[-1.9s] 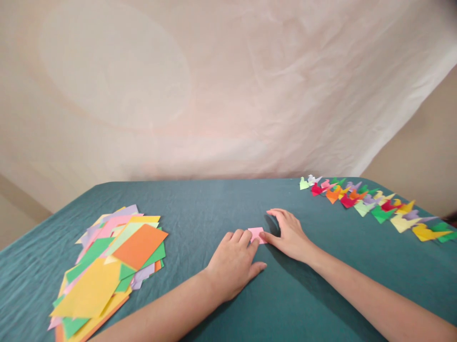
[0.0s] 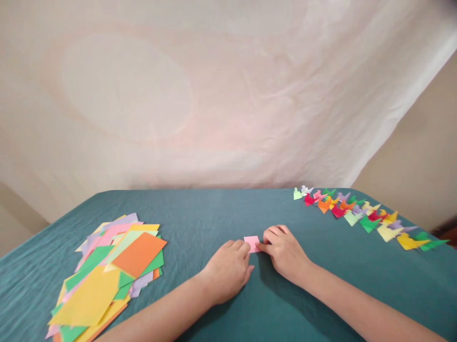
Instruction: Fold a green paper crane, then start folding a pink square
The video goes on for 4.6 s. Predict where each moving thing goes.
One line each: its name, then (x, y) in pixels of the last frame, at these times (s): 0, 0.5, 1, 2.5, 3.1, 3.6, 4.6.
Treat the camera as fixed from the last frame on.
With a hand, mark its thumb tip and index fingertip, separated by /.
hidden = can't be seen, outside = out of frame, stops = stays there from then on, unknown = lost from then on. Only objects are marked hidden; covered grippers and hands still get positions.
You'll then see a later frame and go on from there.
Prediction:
left hand: (254, 270)/(250, 259) (251, 261)/(248, 264) (244, 250)/(254, 237) (248, 250)/(251, 251) (249, 250)/(252, 253) (247, 245)/(249, 250) (244, 245)/(249, 245)
right hand: (262, 246)/(258, 250) (262, 245)/(260, 250) (264, 245)/(260, 250) (255, 254)/(251, 252) (256, 251)/(254, 253) (256, 248)/(256, 251) (255, 246)/(256, 251)

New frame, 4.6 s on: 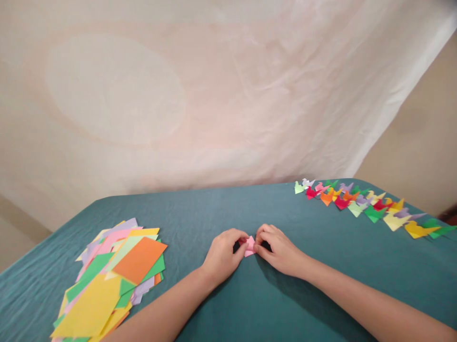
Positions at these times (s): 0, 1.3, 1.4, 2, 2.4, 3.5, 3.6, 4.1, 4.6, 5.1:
left hand: (245, 245)/(250, 244) (254, 264)/(254, 250) (255, 267)/(253, 249) (263, 285)/(254, 248) (263, 285)/(254, 248) (265, 290)/(256, 249) (265, 291)/(257, 250) (263, 286)/(256, 251) stops
right hand: (257, 246)/(258, 250) (265, 255)/(253, 255) (264, 256)/(253, 255) (266, 256)/(255, 256) (269, 249)/(256, 253) (265, 254)/(256, 254) (264, 254)/(255, 254) (264, 254)/(257, 254) (266, 256)/(257, 254) (270, 248)/(256, 252)

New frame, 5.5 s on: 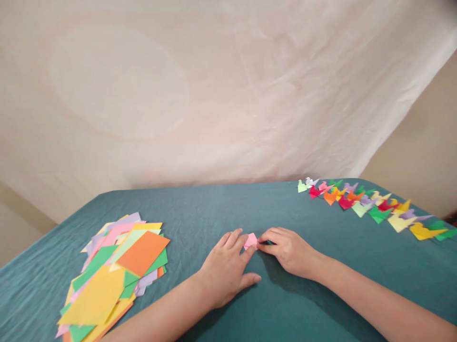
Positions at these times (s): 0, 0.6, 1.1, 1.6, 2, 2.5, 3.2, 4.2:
small folded pink origami paper: (251, 242) (250, 243) (248, 244) (249, 242) (250, 243) (251, 243) (251, 243) (259, 236)
left hand: (262, 279)/(257, 248) (257, 274)/(248, 250) (252, 270)/(245, 251) (253, 261)/(254, 240) (260, 273)/(251, 241) (249, 250)/(249, 249) (250, 249)/(248, 235) (261, 239)/(261, 237)
right hand: (265, 251)/(257, 251) (266, 251)/(257, 250) (264, 253)/(255, 254) (261, 254)/(251, 253) (263, 253)/(255, 253) (268, 248)/(258, 254) (264, 246)/(259, 244) (268, 237)/(266, 242)

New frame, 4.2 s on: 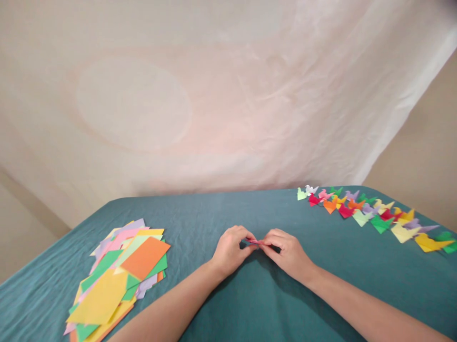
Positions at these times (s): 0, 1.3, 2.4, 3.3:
left hand: (256, 246)/(256, 245) (258, 258)/(254, 257) (267, 273)/(263, 254) (273, 289)/(262, 250)
right hand: (263, 245)/(261, 250) (264, 251)/(264, 256) (261, 247)/(263, 253) (272, 247)/(258, 249)

